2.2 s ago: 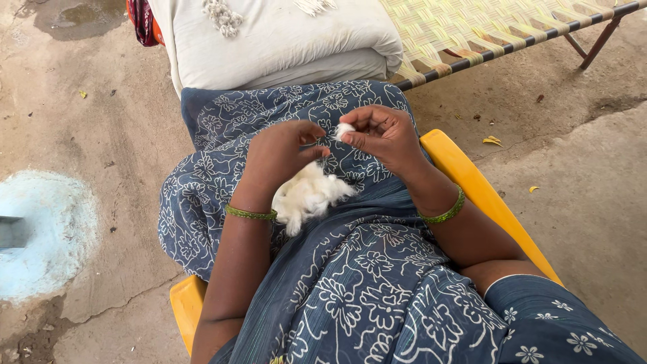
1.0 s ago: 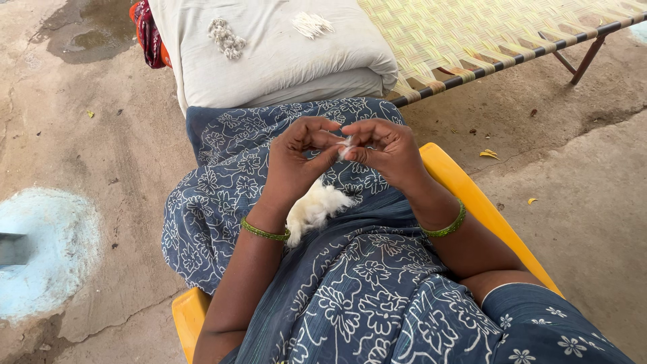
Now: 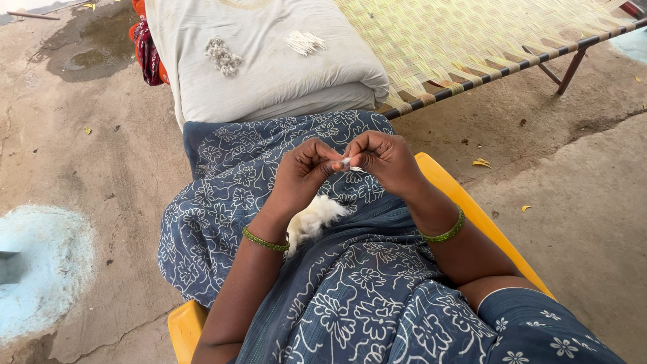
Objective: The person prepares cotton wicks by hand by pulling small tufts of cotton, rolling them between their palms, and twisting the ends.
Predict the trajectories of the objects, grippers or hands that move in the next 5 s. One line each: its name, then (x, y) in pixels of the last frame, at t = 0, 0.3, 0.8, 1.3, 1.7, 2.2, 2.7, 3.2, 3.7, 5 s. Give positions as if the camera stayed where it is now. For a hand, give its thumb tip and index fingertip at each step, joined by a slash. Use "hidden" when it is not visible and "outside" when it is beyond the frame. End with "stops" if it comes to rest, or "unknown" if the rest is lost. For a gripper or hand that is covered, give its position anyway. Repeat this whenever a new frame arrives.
white cotton tuft / wick: (346, 162) (346, 161) (345, 150) (350, 153) (344, 153) (340, 150) stops
left hand: (340, 163)/(338, 162) (339, 161)/(337, 160) (331, 153)/(330, 147) (337, 157)/(336, 149) (337, 154)/(336, 151) (329, 148)/(329, 149) (323, 143)/(321, 141) (332, 148)/(328, 137) (332, 150)/(333, 144) (332, 147)/(336, 143)
right hand: (352, 159)/(351, 157) (354, 158)/(353, 156) (346, 174)/(346, 139) (347, 159)/(346, 142) (347, 157)/(347, 146) (347, 153)/(346, 143) (354, 149)/(353, 135) (350, 152)/(351, 142) (353, 156)/(356, 130) (348, 152)/(352, 145)

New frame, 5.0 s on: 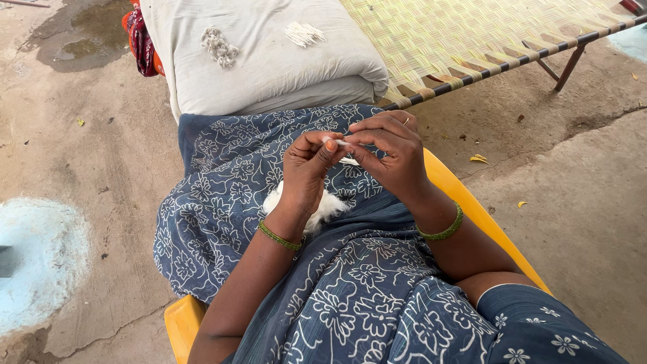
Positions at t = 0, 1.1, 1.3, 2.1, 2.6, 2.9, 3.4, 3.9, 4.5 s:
white cotton tuft / wick: (339, 143) (301, 169) (300, 169) (300, 157) (291, 151) (288, 170) (305, 157) (319, 146) (296, 141)
left hand: (332, 142)/(335, 138) (230, 147)/(288, 98) (227, 148)/(287, 97) (250, 153)/(306, 121) (229, 147)/(282, 105) (222, 147)/(280, 99) (279, 146)/(315, 112) (268, 142)/(320, 112) (238, 145)/(301, 102)
right hand: (347, 147)/(351, 140) (302, 190)/(302, 165) (313, 160)/(292, 137) (267, 114)/(287, 128) (298, 159)/(300, 148) (297, 178)/(299, 167) (283, 128)/(277, 117) (299, 108)/(303, 106) (314, 150)/(316, 142)

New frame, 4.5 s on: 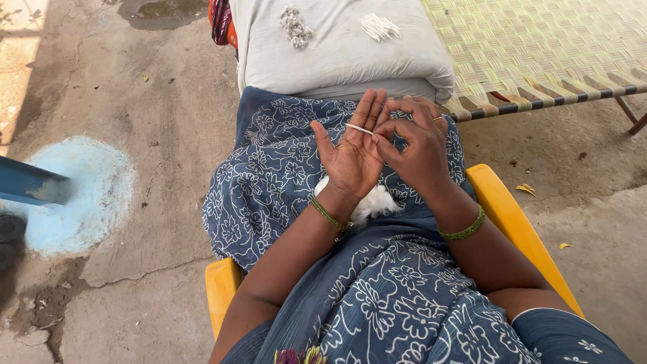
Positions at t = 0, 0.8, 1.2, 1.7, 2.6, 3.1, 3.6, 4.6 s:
white cotton tuft / wick: (362, 129) (387, 142) (401, 149) (372, 149) (374, 141) (375, 137) (361, 154) (394, 190)
left hand: (306, 123)/(374, 92) (328, 131)/(383, 109) (333, 137)/(409, 118) (305, 125)/(369, 96) (320, 135)/(390, 111) (303, 125)/(362, 88) (305, 123)/(365, 83) (347, 132)/(426, 142)
right hand: (378, 141)/(382, 135) (362, 207)/(349, 130) (398, 155)/(395, 86) (376, 157)/(384, 151) (375, 216)/(348, 141) (384, 150)/(395, 117) (377, 161)/(383, 158) (392, 173)/(380, 119)

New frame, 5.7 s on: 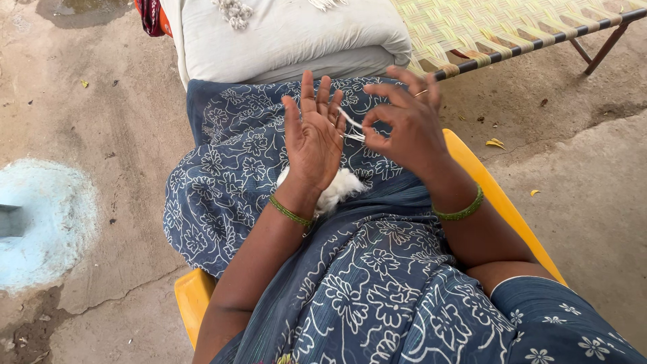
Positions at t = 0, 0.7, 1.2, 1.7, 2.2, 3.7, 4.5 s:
white cotton tuft / wick: (351, 119) (350, 132) hidden hidden hidden hidden hidden
white cotton tuft / wick: hidden hidden (358, 144) (355, 125) (368, 127) (375, 127) (374, 136)
left hand: (282, 104)/(308, 73) (335, 193)/(342, 129) (344, 189)/(337, 173) (361, 136)/(358, 110) (360, 127)/(360, 120) (363, 129)/(368, 122) (369, 134)/(369, 121)
right hand: (368, 133)/(373, 133) (347, 178)/(340, 172) (367, 140)/(364, 133) (374, 130)/(372, 106) (372, 137)/(369, 114) (393, 122)/(387, 119) (382, 136)/(382, 120)

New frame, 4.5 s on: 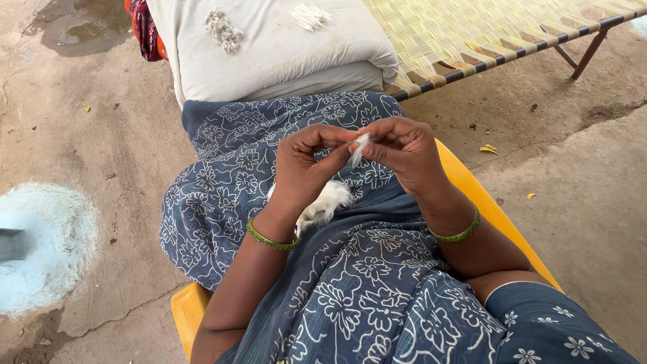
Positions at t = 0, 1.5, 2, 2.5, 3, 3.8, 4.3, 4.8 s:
white cotton tuft / wick: (359, 149) (358, 140) (359, 145) (355, 138) (353, 136) (360, 140) (333, 136) (296, 167)
left hand: (353, 147)/(353, 135) (339, 144)/(336, 140) (356, 154)/(355, 135) (345, 138)/(347, 136) (339, 132)/(344, 134) (347, 140)/(349, 131) (304, 127)/(326, 126) (225, 141)/(287, 83)
right hand: (367, 148)/(366, 133) (380, 152)/(376, 117) (361, 146)/(367, 139) (362, 142)/(365, 139) (363, 142)/(366, 141) (355, 147)/(363, 122) (343, 151)/(349, 143) (305, 174)/(308, 161)

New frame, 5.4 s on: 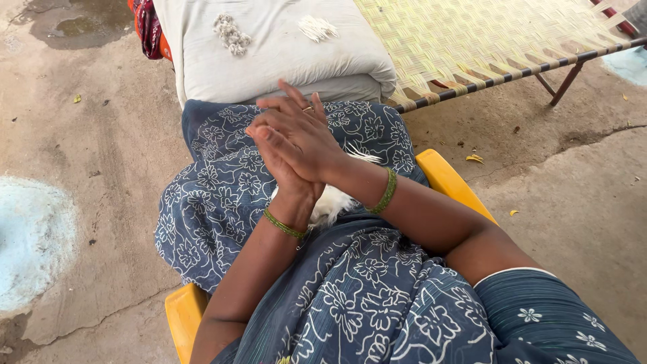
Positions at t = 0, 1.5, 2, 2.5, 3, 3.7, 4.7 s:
white cotton tuft / wick: hidden (293, 154) (317, 147) (339, 141) (312, 124) (356, 139) hidden
left hand: (248, 131)/(286, 94) (226, 131)/(290, 75) (258, 137)/(300, 100) (271, 140)/(330, 100) (248, 134)/(291, 91) (287, 110)/(303, 74) (332, 196)/(330, 184)
right hand: (265, 130)/(259, 124) (308, 163)/(313, 149) (280, 129)/(275, 116) (308, 92)/(319, 106) (330, 128)/(334, 122) (372, 146)/(376, 146) (359, 185)/(356, 178)

